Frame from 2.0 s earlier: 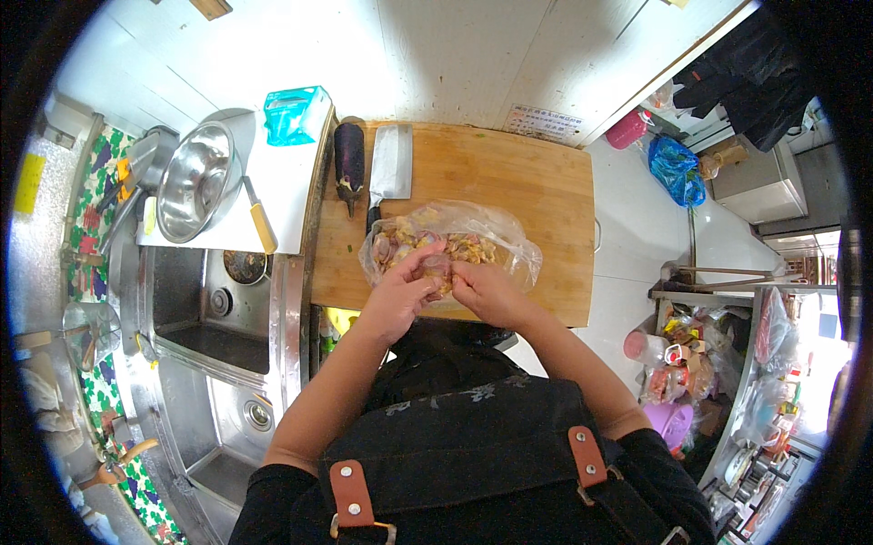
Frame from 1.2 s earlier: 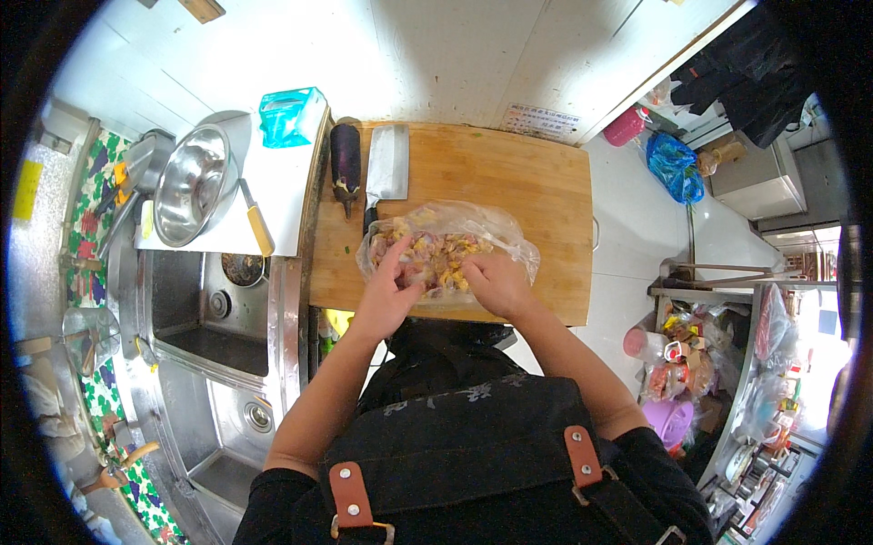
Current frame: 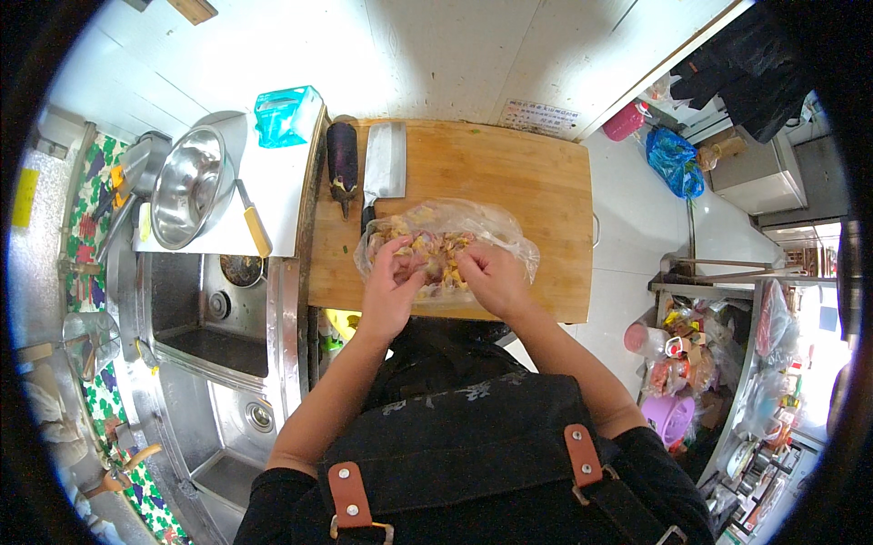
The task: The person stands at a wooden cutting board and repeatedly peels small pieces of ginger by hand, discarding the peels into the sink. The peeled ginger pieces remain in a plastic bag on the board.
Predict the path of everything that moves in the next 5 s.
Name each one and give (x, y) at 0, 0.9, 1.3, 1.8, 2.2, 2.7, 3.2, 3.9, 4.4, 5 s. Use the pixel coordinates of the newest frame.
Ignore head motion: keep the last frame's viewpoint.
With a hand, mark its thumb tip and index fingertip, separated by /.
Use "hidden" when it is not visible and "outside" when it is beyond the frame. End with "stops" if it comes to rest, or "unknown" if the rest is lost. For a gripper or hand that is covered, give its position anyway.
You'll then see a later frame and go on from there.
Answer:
small pinkish-yellow food piece: (413, 267) (423, 266) (430, 269) (428, 281) (426, 277) (423, 282) (423, 275) (251, 345) hidden hidden
left hand: (423, 274)/(411, 238) (422, 275)/(414, 243) (422, 278)/(417, 252) (417, 278)/(415, 264) (419, 272)/(415, 262) (408, 269)/(406, 259) (407, 273)/(404, 248) (250, 350)/(240, 339) (231, 377)/(221, 370) (408, 263)/(396, 248)
right hand: (462, 260)/(462, 263) (446, 261)/(449, 252) (448, 264)/(450, 263) (466, 246)/(471, 240) (433, 279)/(436, 268) (458, 257)/(457, 251) (464, 251)/(466, 256) (470, 257)/(472, 254) (475, 252)/(485, 253) (469, 263)/(475, 255)

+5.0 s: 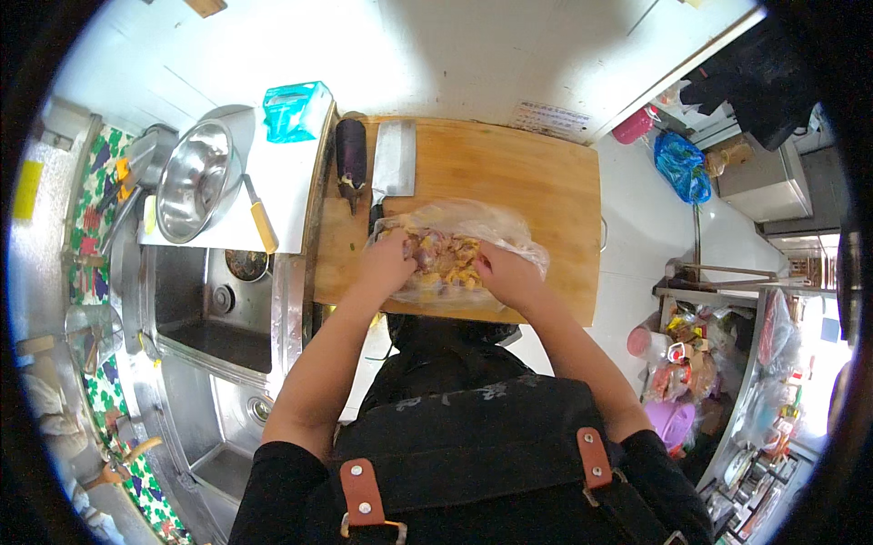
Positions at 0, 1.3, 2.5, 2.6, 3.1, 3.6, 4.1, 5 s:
left hand: (415, 262)/(403, 246) (432, 275)/(423, 236) (437, 276)/(429, 245) (437, 275)/(432, 244) (428, 279)/(424, 251) (428, 280)/(428, 256) (430, 275)/(422, 269) (437, 274)/(437, 245)
right hand: (476, 264)/(482, 256) (444, 276)/(445, 259) (452, 268)/(459, 265) (451, 269)/(459, 266) (476, 248)/(478, 241) (448, 269)/(450, 260) (444, 268)/(444, 263) (443, 264)/(445, 266)

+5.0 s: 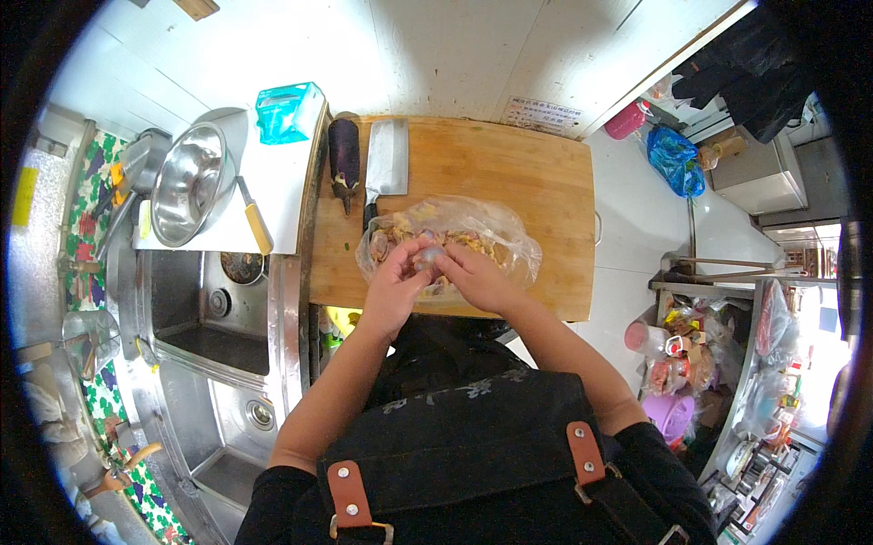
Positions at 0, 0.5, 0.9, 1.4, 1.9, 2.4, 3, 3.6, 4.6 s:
small pinkish-yellow food piece: (428, 256) (429, 269) (422, 269) (425, 276) (430, 278) (415, 282) (408, 271) (417, 275) (422, 279)
left hand: (432, 271)/(431, 242) (433, 280)/(441, 251) (419, 282)/(429, 258) (419, 261)/(425, 257) (427, 262)/(428, 261) (406, 271)/(404, 264) (411, 288)/(398, 241) (422, 290)/(404, 241) (422, 294)/(417, 273)
right hand: (438, 261)/(440, 264) (442, 272)/(450, 269) (458, 255)/(460, 255) (447, 266)/(457, 264) (437, 277)/(440, 269) (456, 262)/(464, 259) (453, 264)/(458, 257) (430, 289)/(427, 269) (441, 279)/(438, 270)

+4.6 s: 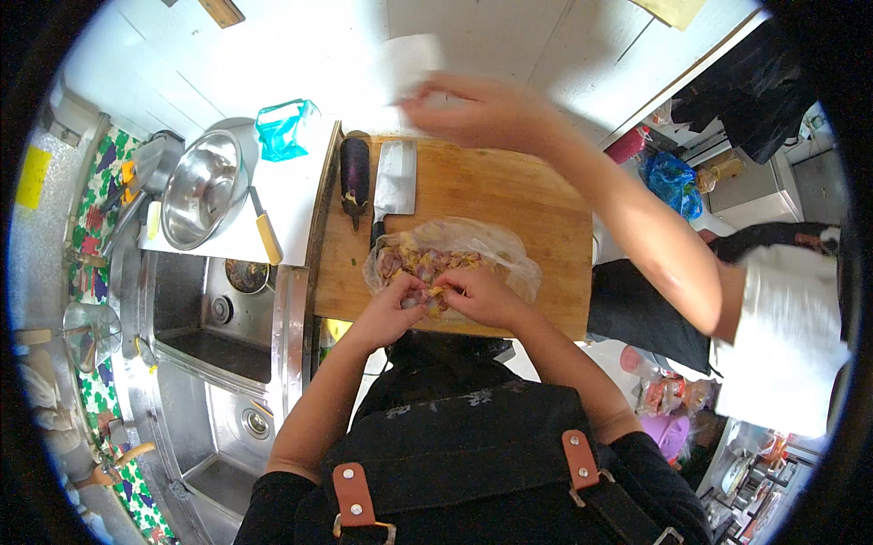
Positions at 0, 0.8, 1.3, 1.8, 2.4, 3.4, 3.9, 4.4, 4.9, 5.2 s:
left hand: (426, 311)/(421, 290) (431, 307)/(423, 290) (419, 294)/(413, 281) (421, 269)/(417, 264) (437, 289)/(435, 281) (436, 280)/(431, 280) (433, 283)/(430, 284) (435, 293)/(431, 275) (437, 295)/(434, 280) (430, 291)/(426, 280)
right hand: (444, 297)/(441, 288) (435, 307)/(437, 295) (450, 280)/(456, 286) (448, 266)/(450, 270) (440, 288)/(438, 286) (440, 287)/(453, 307) (456, 286)/(455, 286) (459, 277)/(452, 272) (449, 300)/(453, 296) (470, 278)/(463, 277)

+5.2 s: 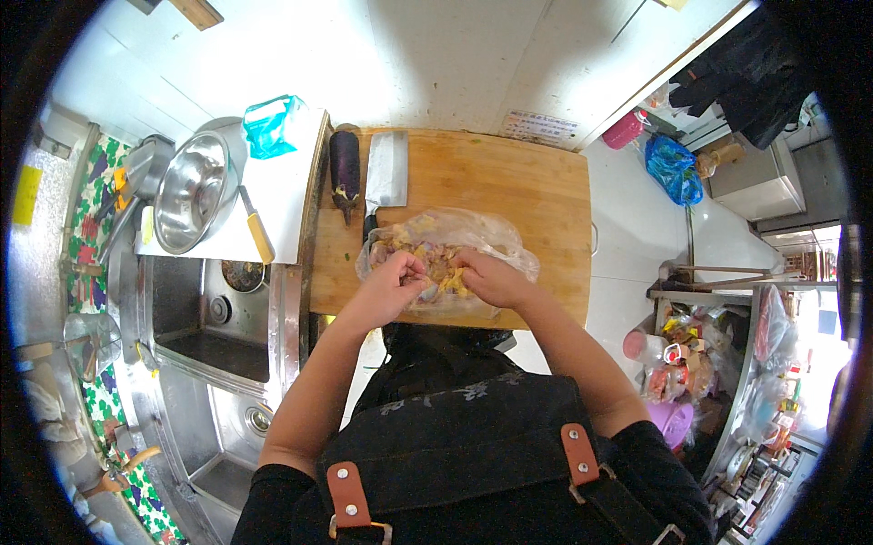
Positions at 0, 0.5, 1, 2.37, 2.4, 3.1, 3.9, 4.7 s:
small pinkish-yellow food piece: (428, 287) (440, 275) (252, 368) hidden hidden hidden hidden hidden
small pinkish-yellow food piece: hidden hidden hidden (433, 266) (433, 266) (420, 276) (429, 280) (435, 286)
left hand: (425, 284)/(421, 274) (442, 274)/(436, 263) (245, 365)/(238, 359) (433, 265)/(433, 261) (432, 265)/(433, 261) (414, 269)/(416, 263) (427, 279)/(427, 273) (433, 298)/(429, 287)
right hand: (466, 270)/(459, 269) (444, 283)/(451, 285) (477, 254)/(483, 255) (442, 269)/(440, 265) (442, 268)/(439, 264) (455, 256)/(453, 250) (445, 270)/(448, 263) (443, 290)/(453, 274)

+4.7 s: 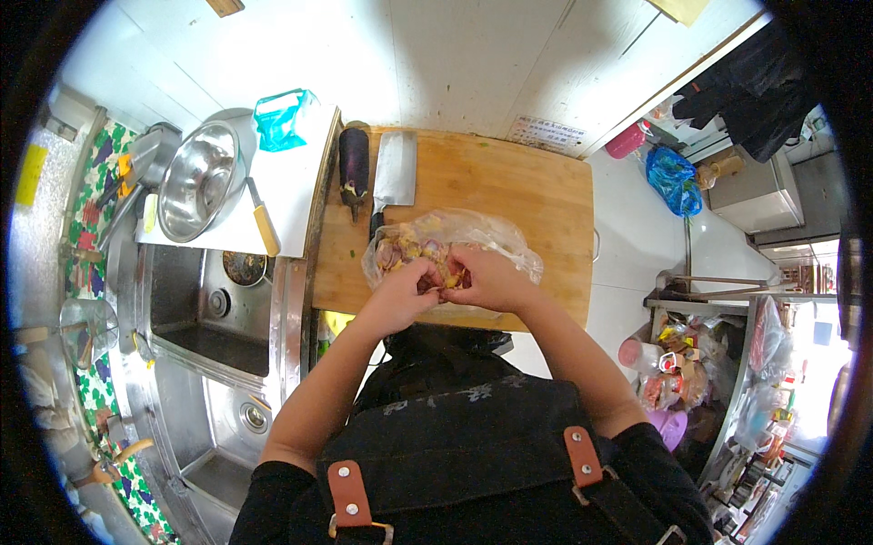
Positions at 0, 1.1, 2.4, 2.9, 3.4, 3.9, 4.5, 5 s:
small pinkish-yellow food piece: (441, 285) (420, 272) (436, 280) (422, 275) (430, 269) (432, 278) (420, 283) (413, 278)
left hand: (439, 297)/(435, 285) (413, 269)/(410, 259) (430, 285)/(428, 273) (417, 272)/(415, 261) (431, 267)/(419, 259) (431, 275)/(425, 266) (412, 279)/(411, 269) (421, 278)/(417, 268)
right hand: (449, 289)/(459, 274) (461, 265)/(467, 266) (447, 288)/(456, 287) (465, 269)/(459, 275) (436, 270)/(433, 274) (447, 282)/(449, 276) (469, 266)/(470, 255) (467, 258)/(464, 269)

